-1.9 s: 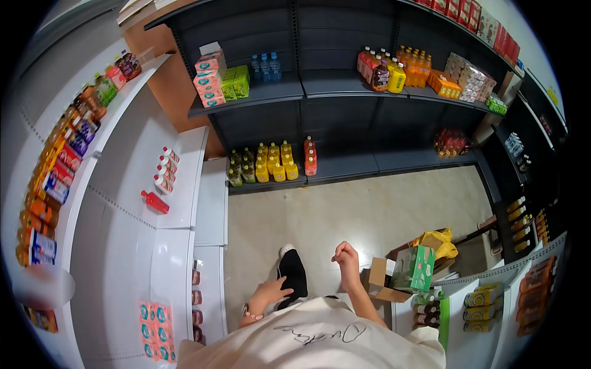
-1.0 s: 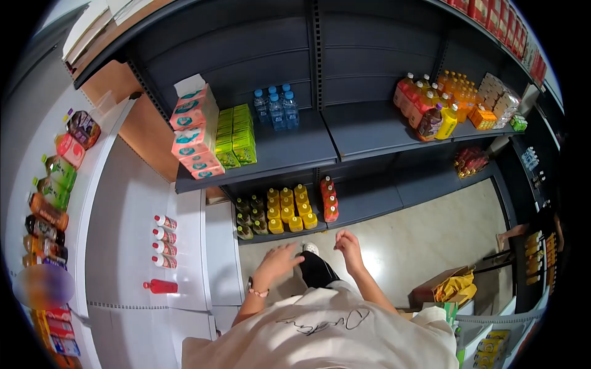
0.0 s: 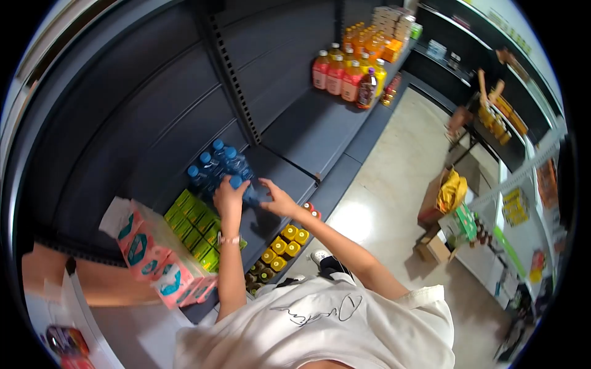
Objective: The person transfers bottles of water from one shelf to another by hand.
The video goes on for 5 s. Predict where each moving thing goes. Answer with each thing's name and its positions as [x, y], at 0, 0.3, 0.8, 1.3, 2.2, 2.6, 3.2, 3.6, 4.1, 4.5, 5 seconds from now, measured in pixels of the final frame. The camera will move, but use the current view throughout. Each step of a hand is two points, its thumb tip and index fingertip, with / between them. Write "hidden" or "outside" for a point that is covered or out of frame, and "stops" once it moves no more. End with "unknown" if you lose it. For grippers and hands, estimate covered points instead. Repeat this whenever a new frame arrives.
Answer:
small blue-capped water bottle: [246, 191] [306, 227] [438, 333] outside hidden hidden hidden hidden hidden hidden hidden
left hand: [246, 180]/[232, 177] [320, 225]/[314, 214] [442, 357]/[477, 328] outside unknown
right hand: [261, 204]/[260, 178] [311, 249]/[321, 223] [453, 360]/[462, 344] outside unknown

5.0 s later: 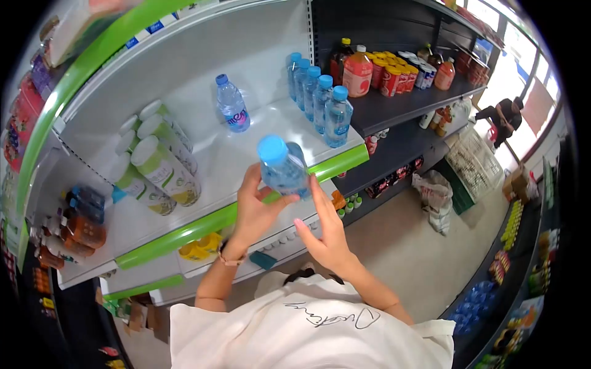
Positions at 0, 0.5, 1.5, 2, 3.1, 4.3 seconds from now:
small blue-capped water bottle: [284, 170] [297, 110] [296, 70] stops
left hand: [296, 196]/[275, 160] [299, 126]/[282, 111] [298, 80]/[281, 70] [292, 202]/[274, 181] [154, 358]/[149, 358] outside
right hand: [300, 220]/[315, 177] [303, 145]/[308, 115] [317, 166]/[306, 141] [319, 177]/[312, 177] [137, 338]/[133, 328] [66, 351]/[71, 360]

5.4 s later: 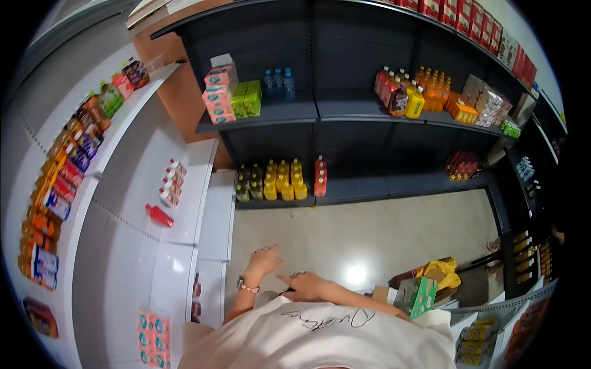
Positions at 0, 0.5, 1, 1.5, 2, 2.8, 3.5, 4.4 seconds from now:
small blue-capped water bottle: [289, 85] [289, 85] [289, 85] [282, 90] [294, 121] [232, 244] [243, 329] outside
left hand: [283, 259]/[275, 244] [272, 187]/[267, 180] [277, 80]/[272, 75] [285, 68]/[280, 66] [294, 84]/[297, 90] [208, 199]/[222, 223] [226, 334]/[237, 360] outside
right hand: [286, 294]/[281, 267] [296, 197]/[301, 193] [283, 95]/[285, 90] [282, 83]/[286, 79] [274, 107]/[289, 111] [204, 208]/[217, 235] [238, 361]/[234, 358] unknown

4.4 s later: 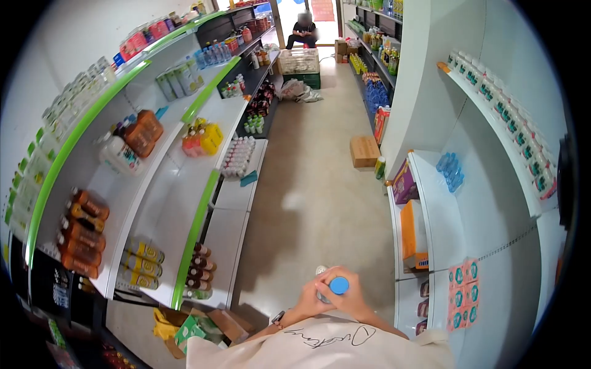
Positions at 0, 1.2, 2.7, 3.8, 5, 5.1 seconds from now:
small blue-capped water bottle: [333, 289] [272, 86] [232, 37] [204, 40] [215, 28] [215, 28]
left hand: [343, 298]/[335, 270] [279, 98]/[280, 92] [239, 43]/[233, 42] [206, 44]/[200, 46] [257, 70]/[253, 74] [263, 70]/[260, 74]
right hand: [319, 281]/[326, 283] [263, 83]/[267, 82] [239, 35]/[237, 31] [223, 50]/[217, 48] [226, 50]/[221, 49] [228, 52]/[224, 52]

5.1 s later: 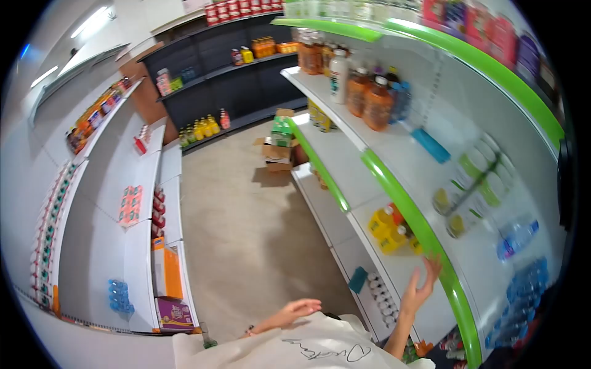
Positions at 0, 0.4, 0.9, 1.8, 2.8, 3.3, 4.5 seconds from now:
left hand: [312, 307]/[320, 302] [279, 274]/[297, 268] [251, 162]/[260, 162] [199, 102]/[210, 101] [188, 73]/[196, 73] [168, 64]/[177, 63] [174, 62]/[172, 60]
right hand: [413, 267]/[418, 255] [306, 195]/[302, 189] [255, 115]/[251, 113] [164, 107]/[160, 106] [164, 77]/[161, 76] [159, 68]/[158, 66] [172, 63]/[173, 63]

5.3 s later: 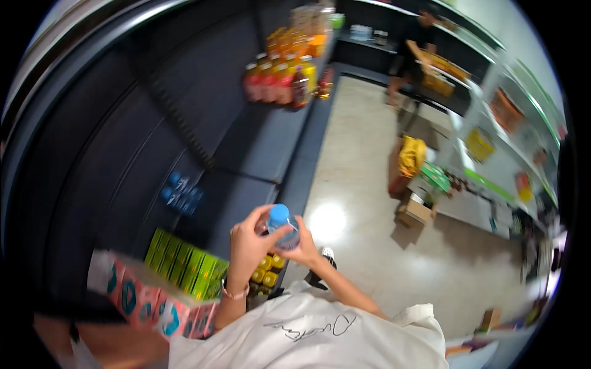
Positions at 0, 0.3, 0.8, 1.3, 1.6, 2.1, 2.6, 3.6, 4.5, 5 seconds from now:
small blue-capped water bottle: [284, 228] [372, 257] [451, 294] [490, 304] [499, 293] [510, 258] [517, 244] [536, 244] [543, 233] [546, 224]
left hand: [289, 225]/[274, 207] [377, 292]/[391, 241] [475, 316]/[500, 268] [507, 306]/[527, 277] [518, 284]/[530, 264] [527, 245]/[532, 239] [534, 234]/[538, 236] [546, 234]/[547, 234] [551, 226]/[552, 222] [553, 217]/[554, 213]
right hand: [272, 247]/[283, 217] [395, 284]/[395, 244] [497, 307]/[500, 278] [527, 296]/[531, 282] [529, 270]/[536, 267] [537, 233]/[540, 232] [542, 225]/[544, 221] [551, 226]/[553, 228] [554, 220]/[556, 220] [556, 213]/[557, 212]

